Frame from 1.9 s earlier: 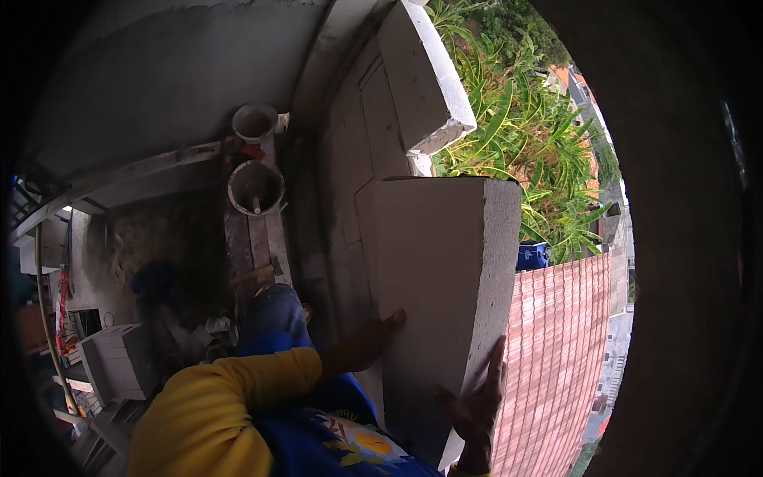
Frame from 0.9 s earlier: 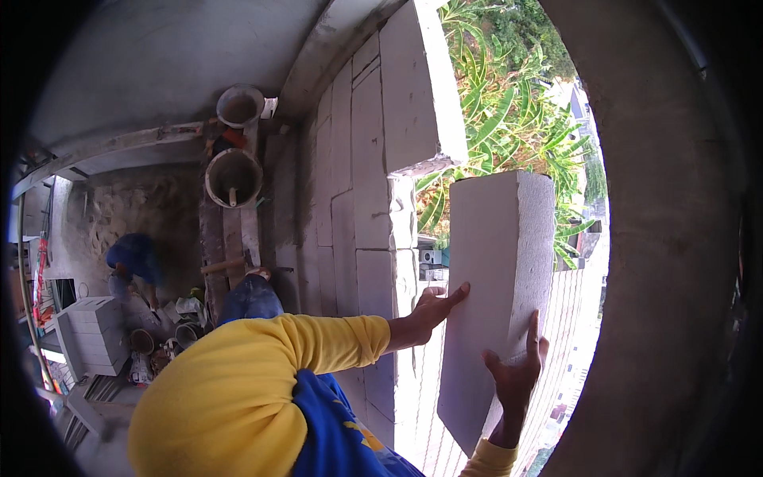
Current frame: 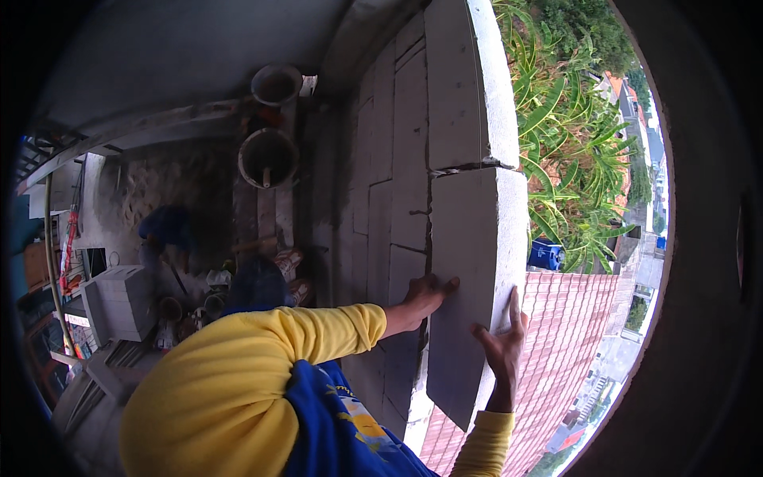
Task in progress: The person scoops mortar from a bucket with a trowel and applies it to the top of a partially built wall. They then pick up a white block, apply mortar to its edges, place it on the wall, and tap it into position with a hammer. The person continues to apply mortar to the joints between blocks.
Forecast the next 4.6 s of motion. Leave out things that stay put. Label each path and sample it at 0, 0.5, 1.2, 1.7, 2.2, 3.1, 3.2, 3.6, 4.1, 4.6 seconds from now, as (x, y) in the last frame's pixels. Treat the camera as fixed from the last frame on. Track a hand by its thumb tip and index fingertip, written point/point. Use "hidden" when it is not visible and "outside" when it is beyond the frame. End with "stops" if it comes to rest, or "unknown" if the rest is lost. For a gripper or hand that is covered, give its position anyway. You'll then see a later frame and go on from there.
white aerated concrete block: (475, 286) (470, 283) (463, 274) (461, 270) (461, 268) (463, 284) (454, 296) stops
left hand: (457, 279)/(447, 285) (453, 274)/(413, 263) (448, 269)/(440, 268) (445, 266)/(437, 269) (444, 267)/(440, 269) (435, 247)/(428, 245) (440, 240)/(434, 229) (460, 298)/(513, 304) (464, 297)/(500, 302) (458, 294)/(491, 290)
right hand: (474, 330)/(517, 289) (469, 323)/(509, 283) (467, 319)/(506, 278) (458, 314)/(504, 280) (479, 301)/(504, 281) (491, 312)/(514, 288) (501, 333)/(519, 312) (466, 408)/(483, 396) (440, 412)/(474, 401) (445, 420)/(470, 418)

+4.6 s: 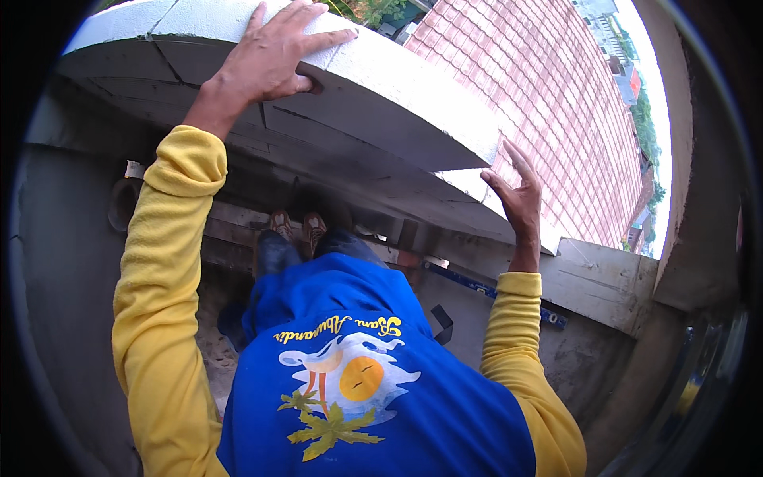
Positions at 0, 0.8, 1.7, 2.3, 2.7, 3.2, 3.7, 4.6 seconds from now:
wooden-handled hammer: hidden (241, 253) (263, 245) (371, 246) (445, 242) (409, 208) (418, 211) (463, 204)
left hand: (307, 83)/(326, 39) (259, 266)/(253, 271) (272, 251)/(258, 252) (362, 276)/(347, 262) (342, 131)/(387, 79) (342, 94)/(404, 49) (341, 93)/(401, 48) (306, 30)/(229, 58)
right hand: (487, 173)/(509, 143) (377, 247)/(383, 242) (354, 235)/(353, 236) (350, 258)/(340, 248) (421, 248)/(426, 242) (404, 220)/(414, 196) (414, 222)/(424, 201) (483, 178)/(471, 180)

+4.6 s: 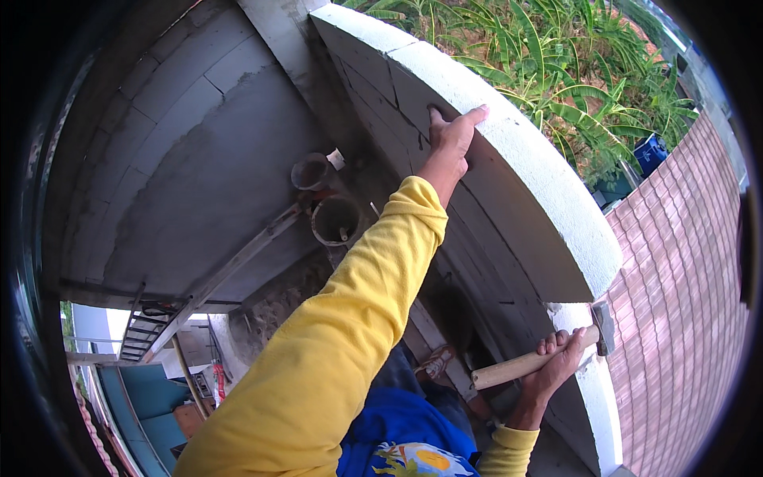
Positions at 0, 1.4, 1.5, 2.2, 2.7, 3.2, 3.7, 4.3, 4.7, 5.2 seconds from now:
wooden-handled hammer: (554, 352) (564, 353) (556, 342) (560, 356) (555, 357) (554, 355) (550, 349) (556, 349) (554, 353) (554, 381)
left hand: (486, 109)/(432, 109) (505, 194)/(554, 157) (505, 194)/(553, 156) (503, 192)/(551, 156) (502, 186)/(552, 157) (499, 186)/(545, 147) (498, 183)/(547, 149) (496, 179)/(546, 146) (497, 178)/(546, 146) (507, 191)/(535, 148)
right hand: (587, 333)/(576, 333) (598, 333)/(587, 334) (578, 316)/(568, 323) (587, 331)/(575, 332) (584, 327)/(572, 330) (572, 338)/(560, 344) (568, 323)/(557, 332) (574, 327)/(563, 335) (565, 332)/(557, 341) (560, 365)/(554, 372)

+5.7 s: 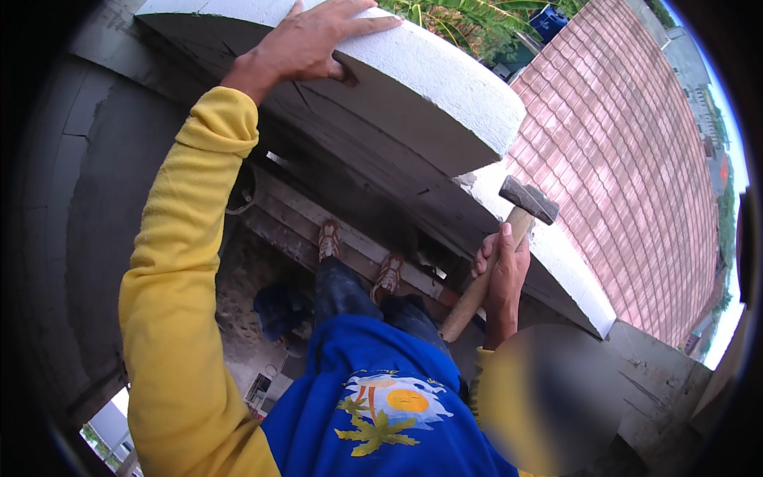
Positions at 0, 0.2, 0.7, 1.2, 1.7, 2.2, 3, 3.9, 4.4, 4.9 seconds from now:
wooden-handled hammer: (507, 242) (501, 231) (496, 233) (500, 237) outside outside outside (571, 155) (539, 128) (544, 128)
left hand: (345, 67)/(388, 17) (349, 69)/(391, 18) (356, 69)/(399, 21) (364, 73)/(402, 23) (383, 63)/(414, 22) unknown
right hand: (509, 222)/(502, 231) (512, 203)/(502, 212) (502, 213)/(497, 220) (486, 251)/(495, 219) outside outside outside (556, 143)/(565, 122) (527, 130)/(541, 108) (525, 129)/(539, 107)

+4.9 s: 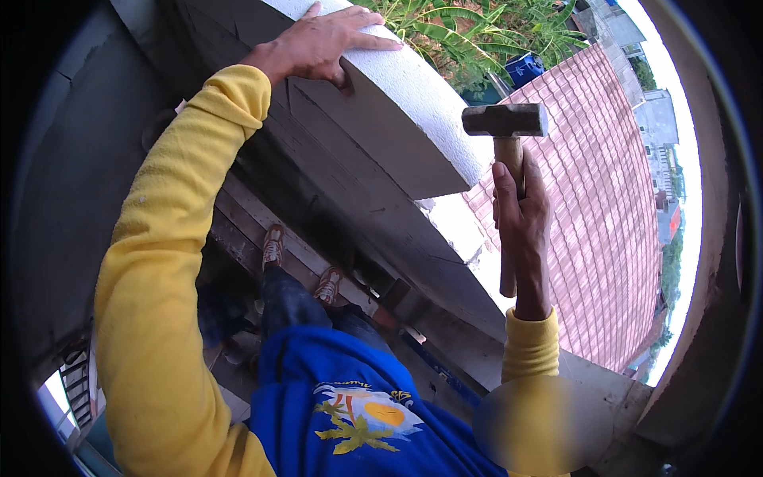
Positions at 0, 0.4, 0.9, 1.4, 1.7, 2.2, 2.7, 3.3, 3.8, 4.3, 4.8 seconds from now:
wooden-handled hammer: (509, 169) (500, 172) (513, 195) (472, 319) (464, 322) (465, 323) (457, 333) (449, 339) (405, 294) (279, 219) (243, 209)
left hand: (350, 86)/(395, 41) (348, 83)/(391, 42) (345, 84)/(381, 40) (354, 173)/(352, 166) (380, 170)/(379, 166) (392, 193)/(383, 188) (427, 248)/(426, 231) (447, 260)/(443, 250) (298, 257)/(289, 252) (246, 276)/(233, 278) (242, 259)/(234, 268)
right hand: (493, 168)/(507, 151) (494, 166)/(506, 152) (515, 200)/(518, 180) (471, 319)/(467, 311) (460, 324)/(457, 311) (460, 326)/(458, 314) (452, 334)/(452, 327) (442, 342)/(440, 339) (393, 304)/(405, 288) (274, 225)/(273, 212) (249, 216)/(249, 213)

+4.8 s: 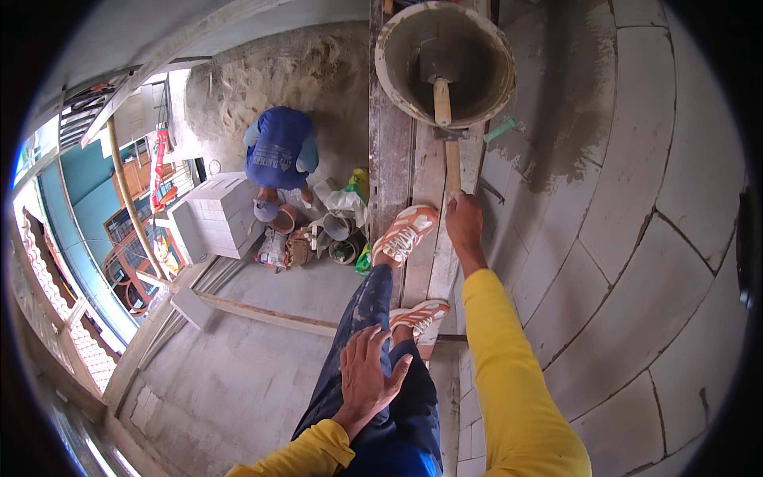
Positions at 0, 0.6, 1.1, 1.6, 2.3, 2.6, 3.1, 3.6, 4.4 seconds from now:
metal mortar trowel: (440, 72) (446, 80) (486, 100) (525, 140) (593, 366) (717, 360) hidden (684, 370) (566, 438)
mortar bucket with green handle grip: (445, 64) (445, 64) (445, 64) (460, 69) (377, 367) (314, 379) (245, 330) (242, 351) (264, 372)
left hand: (411, 357)/(386, 333) (413, 349)/(391, 324) (411, 240)/(406, 231) (423, 98)/(415, 88) (282, 342)/(291, 314) (253, 377)/(244, 344) (225, 357)/(215, 323) (225, 370)/(225, 345) (241, 380)/(242, 358)
right hand: (453, 198)/(456, 190) (450, 113)/(466, 111) (492, 163)/(503, 151) (536, 212)/(551, 196) (583, 412)/(609, 392) (655, 409)/(668, 379) (716, 279)/(714, 277) (634, 395)/(640, 385) (527, 446)/(536, 441)

